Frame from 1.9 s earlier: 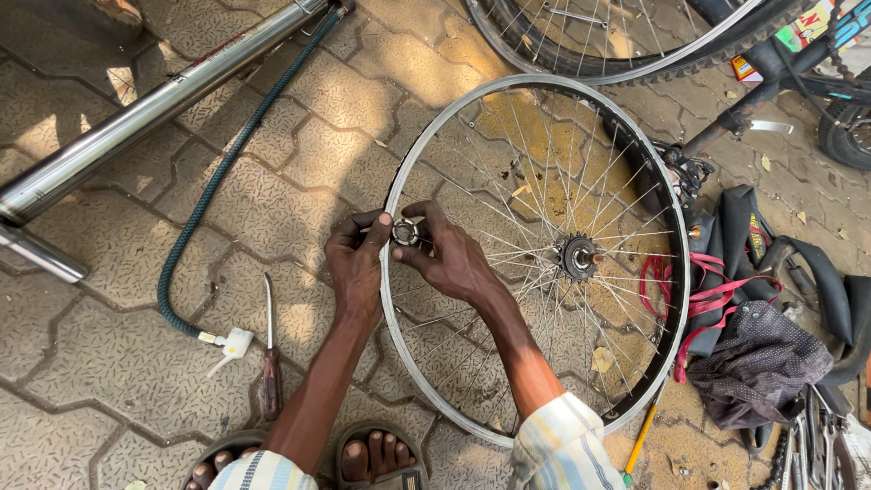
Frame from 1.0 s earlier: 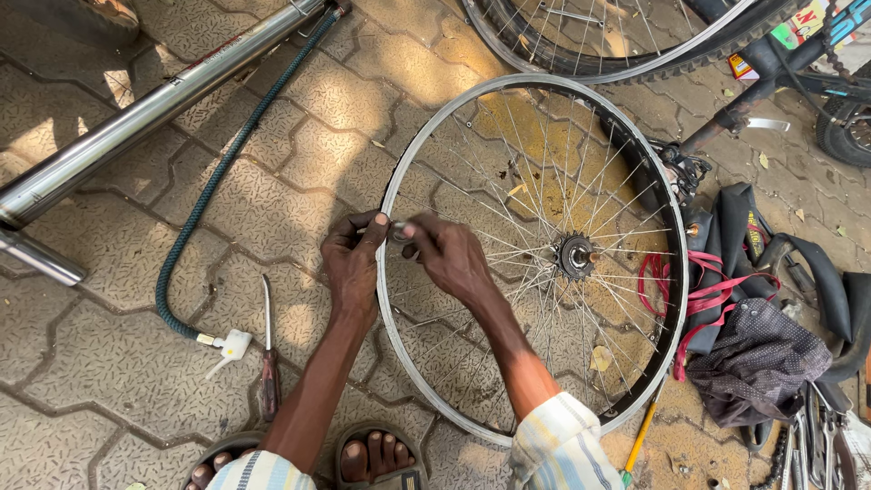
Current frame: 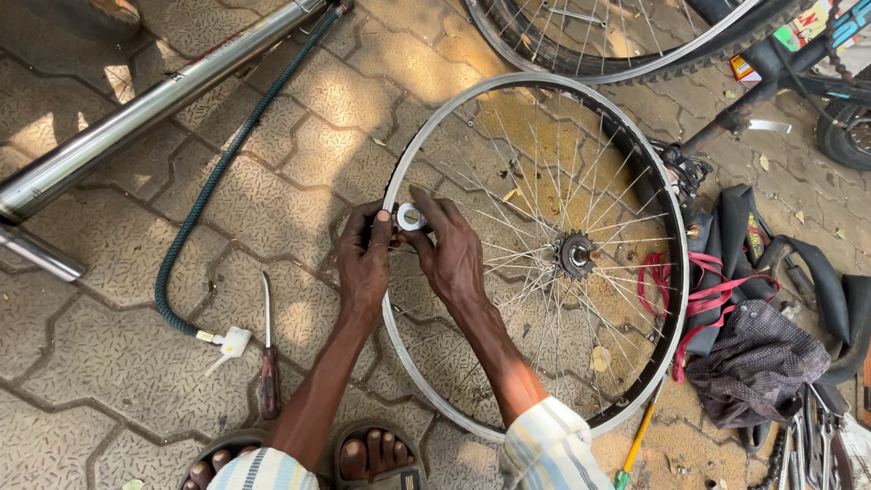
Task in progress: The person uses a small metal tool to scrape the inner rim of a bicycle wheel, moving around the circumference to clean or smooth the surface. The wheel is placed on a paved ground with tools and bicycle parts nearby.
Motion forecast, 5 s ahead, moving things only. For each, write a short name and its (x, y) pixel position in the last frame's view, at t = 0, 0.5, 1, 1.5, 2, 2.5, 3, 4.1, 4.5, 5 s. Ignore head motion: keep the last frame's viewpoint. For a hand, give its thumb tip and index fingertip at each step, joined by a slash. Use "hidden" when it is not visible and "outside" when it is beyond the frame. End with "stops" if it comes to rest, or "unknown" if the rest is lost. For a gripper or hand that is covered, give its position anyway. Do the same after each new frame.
small round metal spoke key: (410, 216) (408, 220) (407, 225) (404, 218) (411, 214) (415, 211) (423, 207) (428, 200) (424, 197) (433, 203)
left hand: (386, 215)/(395, 210) (387, 215)/(397, 209) (391, 212)/(396, 207) (389, 205)/(399, 202) (389, 201)/(400, 196) (395, 207)/(398, 199) (410, 211)/(404, 188) (411, 199)/(414, 177) (412, 204)/(416, 180) (423, 198)/(424, 187)
right hand: (411, 231)/(415, 191) (411, 225)/(415, 218) (416, 230)/(415, 219) (426, 235)/(412, 200) (424, 205)/(416, 201) (416, 199)/(414, 217) (425, 201)/(430, 186) (433, 217)/(435, 184) (437, 214)/(429, 178) (442, 187)/(440, 173)

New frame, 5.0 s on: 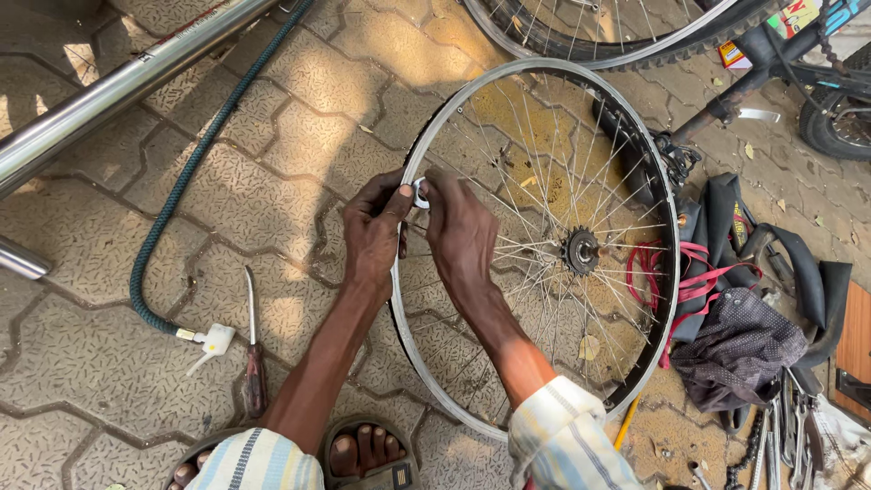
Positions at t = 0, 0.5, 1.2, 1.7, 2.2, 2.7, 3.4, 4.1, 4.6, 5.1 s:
tireless spoked bicycle wheel: (536, 249) (541, 256) (546, 264) stops
small round metal spoke key: (422, 193) (426, 195) (448, 192) (443, 202) (439, 201) (433, 202) stops
left hand: (412, 188)/(413, 176) (408, 187)/(421, 180) (418, 196)/(434, 190) (418, 195)/(402, 183) (415, 198)/(419, 188) (407, 198)/(417, 190) (409, 198)/(418, 189) (404, 199)/(414, 193) stops
right hand: (431, 176)/(429, 162) (436, 213)/(436, 167) (450, 189)/(455, 204) (439, 212)/(450, 187) (444, 193)/(442, 203) (440, 195)/(437, 202) (445, 204)/(452, 193) (428, 230)/(445, 183) (426, 233)/(441, 187) (425, 221)/(431, 192)

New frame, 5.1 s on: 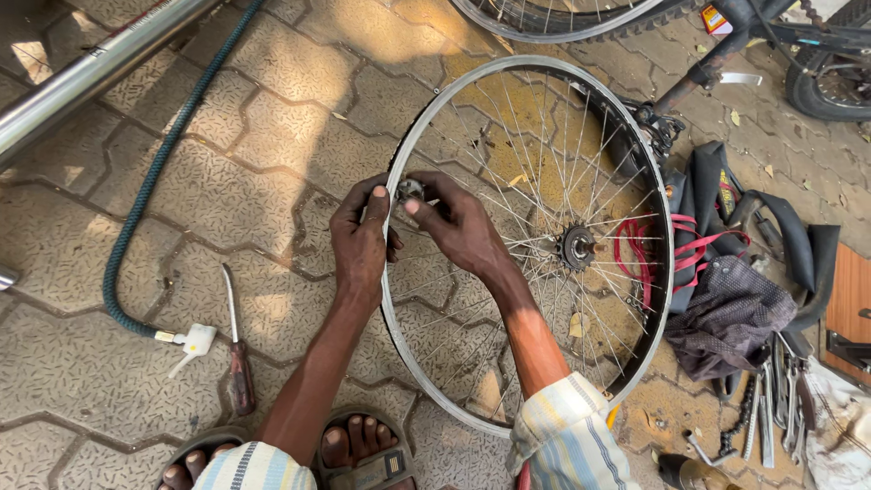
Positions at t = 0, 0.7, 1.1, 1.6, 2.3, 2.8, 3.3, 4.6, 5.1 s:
small round metal spoke key: (411, 192) (422, 195) (447, 187) (447, 215) (442, 219) (449, 201) (461, 183) (434, 168) (458, 210)
left hand: (383, 189)/(393, 181) (381, 192)/(391, 182) (382, 193)/(391, 182) (384, 189)/(394, 180) (386, 183)/(390, 177) (392, 185)/(395, 163) (386, 191)/(390, 173) (377, 201)/(378, 196) (374, 208)/(380, 201)
right hand: (407, 207)/(411, 177) (426, 183)/(425, 196) (443, 188)/(449, 195) (432, 223)/(439, 224) (426, 227)/(435, 224) (440, 213)/(444, 205) (444, 195)/(468, 167) (422, 184)/(436, 170) (447, 229)/(469, 202)

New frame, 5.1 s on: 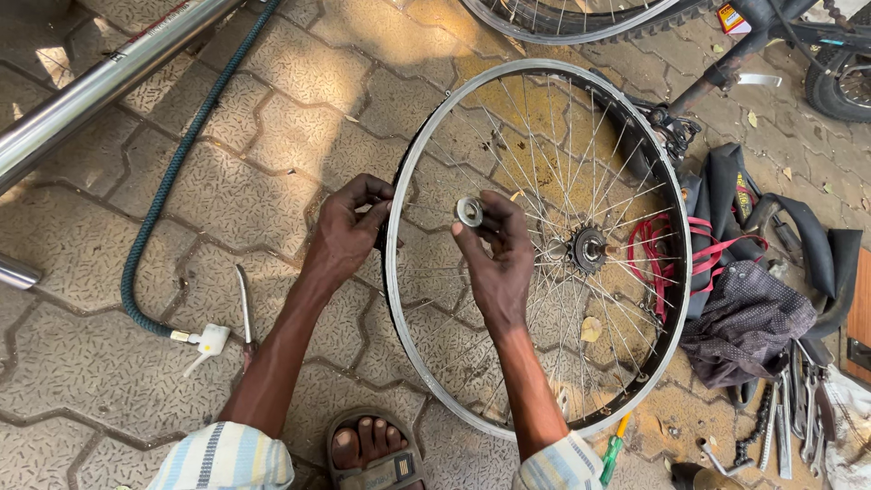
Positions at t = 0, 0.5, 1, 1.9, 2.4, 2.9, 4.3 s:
small round metal spoke key: (470, 212) (500, 234) (478, 222) (479, 204) (455, 160) (442, 153) (442, 150)
right hand: (458, 232)/(481, 205) (511, 229)/(498, 213) (486, 216)/(471, 202) (456, 221)/(483, 181) (444, 176)/(448, 143) (429, 163)/(449, 136) (436, 153)/(449, 145)

